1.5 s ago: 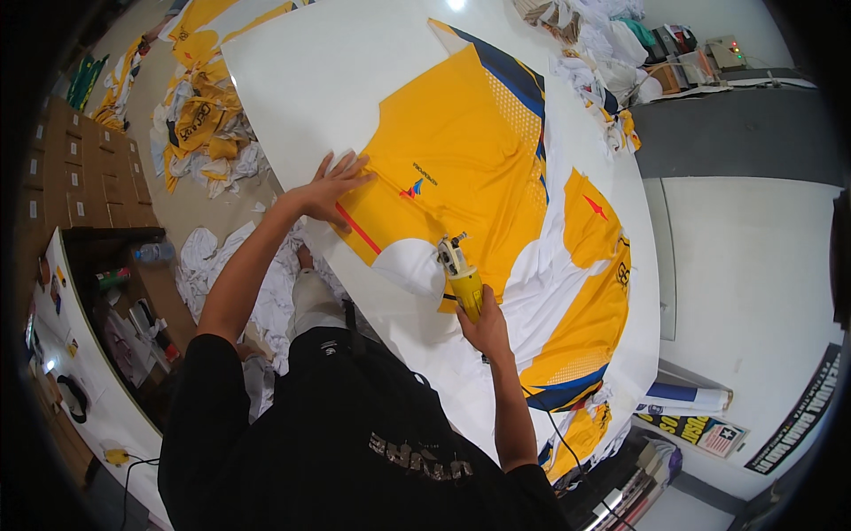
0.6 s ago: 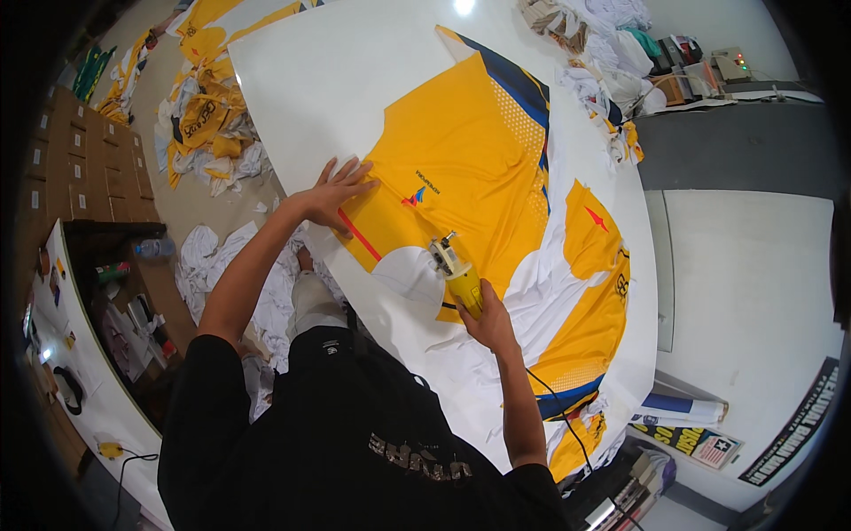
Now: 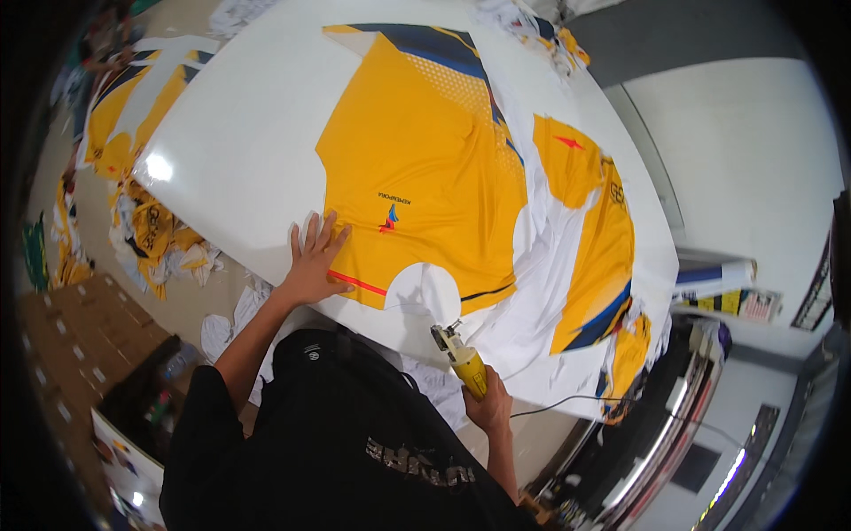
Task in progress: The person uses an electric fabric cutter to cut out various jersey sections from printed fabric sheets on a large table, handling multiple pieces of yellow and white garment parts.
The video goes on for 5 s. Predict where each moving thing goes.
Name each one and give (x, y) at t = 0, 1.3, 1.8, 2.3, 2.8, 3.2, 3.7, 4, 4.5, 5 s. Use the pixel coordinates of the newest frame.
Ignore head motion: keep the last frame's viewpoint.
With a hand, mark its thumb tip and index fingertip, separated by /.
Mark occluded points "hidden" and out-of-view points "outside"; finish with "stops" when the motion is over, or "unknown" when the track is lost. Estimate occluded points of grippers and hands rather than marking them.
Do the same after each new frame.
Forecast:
yellow electric fabric cutter: (464, 361) (393, 353) (396, 336) (398, 318) (408, 308) (413, 304) (421, 304) (423, 303) (430, 304) (432, 305)
right hand: (466, 389)/(484, 366) (375, 377)/(406, 370) (372, 357)/(404, 355) (371, 334)/(393, 342) (382, 317)/(404, 328) (388, 314)/(411, 326) (396, 310)/(416, 325) (400, 308)/(421, 322) (404, 308)/(425, 324) (406, 309)/(431, 326)

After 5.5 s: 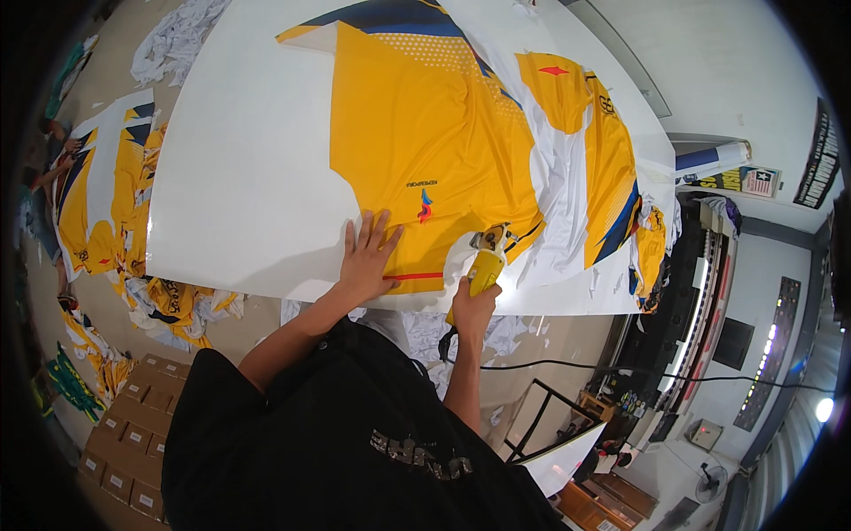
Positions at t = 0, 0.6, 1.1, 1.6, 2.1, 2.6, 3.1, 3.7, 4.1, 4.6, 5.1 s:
yellow electric fabric cutter: (485, 265) (503, 317) (530, 296) (528, 283) (521, 286) (545, 277) (548, 253) (588, 240) (570, 242) (525, 278) (518, 292)
yellow jersey front panel with small logo: (431, 147) (437, 147) (445, 154) (449, 156) (449, 158) (428, 150) (375, 157) (440, 142) (407, 96) (410, 117) (411, 123)
left hand: (396, 285)/(400, 228) (390, 276)/(391, 228) (463, 194)/(461, 156) (435, 221)/(414, 184) (426, 250)/(397, 222) (434, 170)/(395, 141) (353, 82)/(329, 62) (462, 74)/(447, 44) (457, 126)/(437, 88) (432, 249)/(428, 197) (453, 296)/(450, 282)
right hand: (465, 280)/(487, 285) (490, 329)/(503, 330) (522, 317)/(539, 306) (530, 307)/(544, 286) (523, 310)/(537, 288) (539, 301)/(553, 288) (540, 275)/(553, 265) (579, 254)/(592, 248) (560, 261)/(573, 252) (520, 302)/(537, 287) (513, 316)/(530, 301)

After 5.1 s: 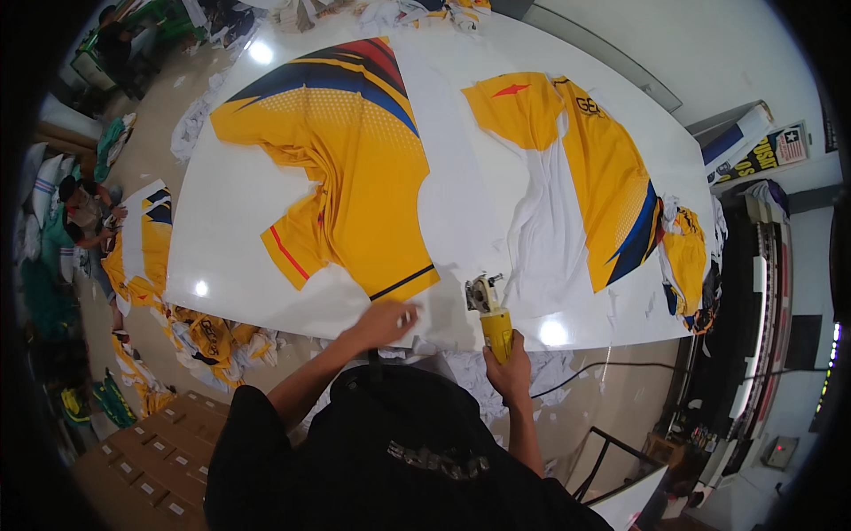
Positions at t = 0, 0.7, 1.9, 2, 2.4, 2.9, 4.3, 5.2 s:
yellow electric fabric cutter: (493, 323) (467, 306) (454, 277) (452, 273) (444, 245) (437, 218) (454, 260) (418, 301)
yellow jersey front panel with small logo: (350, 170) (354, 181) (355, 177) (354, 177) (352, 174) (353, 162) (329, 180) (329, 194)
left hand: (414, 329)/(415, 317) (386, 305)/(369, 251) (389, 305)/(372, 251) unknown
right hand: (488, 350)/(511, 332) (468, 334)/(489, 309) (454, 306)/(474, 285) (450, 300)/(472, 279) (439, 274)/(461, 259) (427, 241)/(451, 235) (443, 286)/(471, 275) (407, 330)/(438, 313)

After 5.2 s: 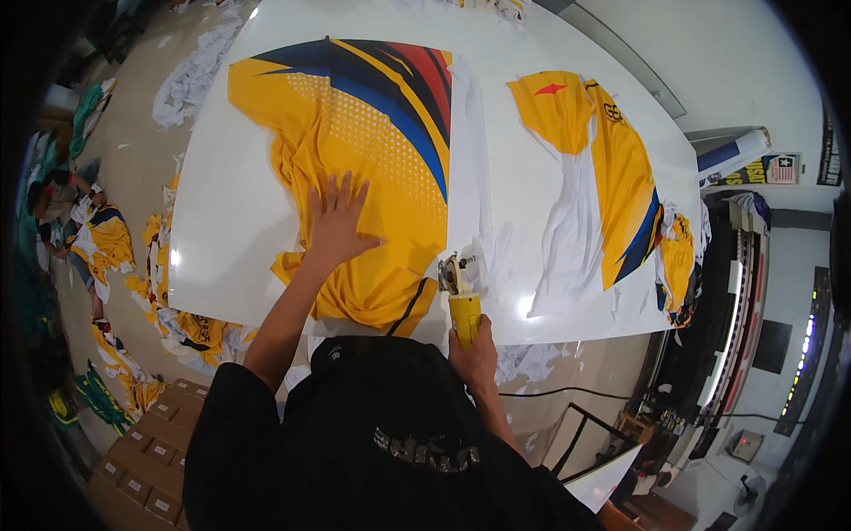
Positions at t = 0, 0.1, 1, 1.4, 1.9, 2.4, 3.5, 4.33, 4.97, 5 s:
yellow electric fabric cutter: (463, 304) (461, 301) (467, 228) (468, 171) (470, 114) (470, 66) (536, 247) (610, 319) stops
yellow jersey front panel with small logo: (368, 186) (368, 185) (368, 177) (368, 167) (364, 158) (363, 153) (181, 246) hidden hidden hidden
yellow and white GEMAR jersey fabric sheet: (605, 179) (605, 179) (605, 179) (605, 179) (605, 179) (605, 179) (605, 179) (600, 181) (557, 180) (557, 180)
left hand: (380, 242)/(364, 181) (381, 258)/(369, 194) (379, 262)/(366, 198) (379, 264)/(366, 200) (380, 266)/(367, 203) (383, 267)/(367, 207) (124, 289)/(112, 298) (503, 319)/(516, 302) (550, 134)/(536, 111) (545, 128)/(527, 106)
right hand: (453, 333)/(481, 316) (452, 328)/(482, 311) (455, 256)/(481, 242) (458, 195)/(483, 187) (462, 137)/(485, 132) (460, 84)/(484, 80) (527, 258)/(543, 252) (602, 326)/(608, 325) stops

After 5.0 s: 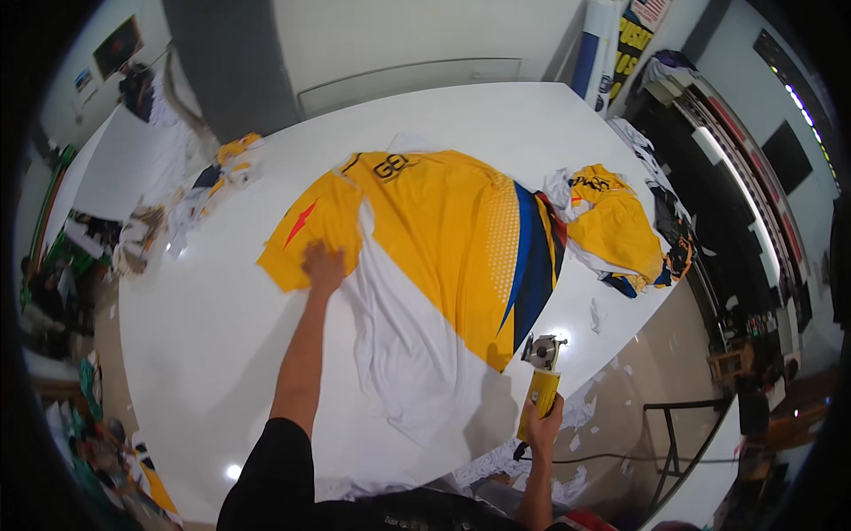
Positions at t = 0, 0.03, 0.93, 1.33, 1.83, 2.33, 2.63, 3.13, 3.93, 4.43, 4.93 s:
yellow electric fabric cutter: (543, 384) (542, 384) (465, 260) (484, 352) (480, 427) (428, 490) (419, 472) (401, 454) (335, 337) (305, 274) (395, 344)
yellow and white GEMAR jersey fabric sheet: (425, 259) (427, 258) (367, 246) (355, 291) (345, 311) (354, 309) (367, 303) stops
left hand: (341, 252)/(318, 241) (335, 250)/(311, 242) (348, 412)/(308, 360) (320, 462)/(287, 406) (363, 514)/(365, 497) (315, 465)/(291, 428) (318, 470)/(291, 427) (318, 470)/(291, 428) (322, 473)/(292, 432) (322, 475)/(295, 434) (300, 426)/(269, 402)
right hand: (531, 403)/(548, 392) (531, 403)/(548, 392) (462, 279)/(479, 270) (480, 372)/(494, 358) (472, 448)/(491, 433) (429, 514)/(450, 496) (422, 496)/(439, 478) (404, 476)/(420, 461) (340, 363)/(355, 343) (306, 295)/(323, 276) (394, 369)/(406, 355)

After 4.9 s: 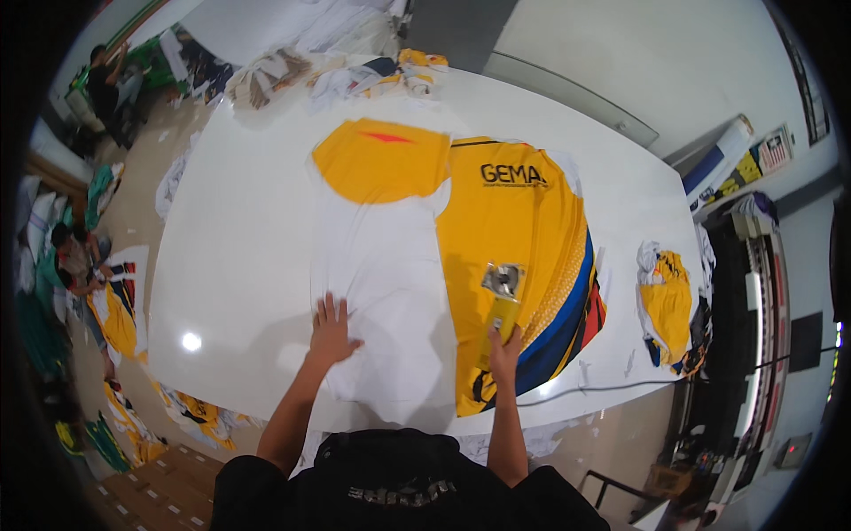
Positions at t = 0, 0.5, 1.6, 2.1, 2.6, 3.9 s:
yellow electric fabric cutter: (503, 308) (571, 350) (484, 357) (490, 332) (487, 306) (450, 251)
yellow and white GEMAR jersey fabric sheet: (465, 259) (496, 273) (502, 275) (500, 267) (508, 268) (522, 259)
left hand: (362, 340)/(341, 302) (383, 334)/(360, 314) (399, 372)/(409, 314) stops
right hand: (493, 328)/(503, 321) (559, 368)/(570, 363) (472, 377)/(492, 375) (482, 356)/(504, 345) (487, 332)/(505, 316) (463, 276)/(472, 253)

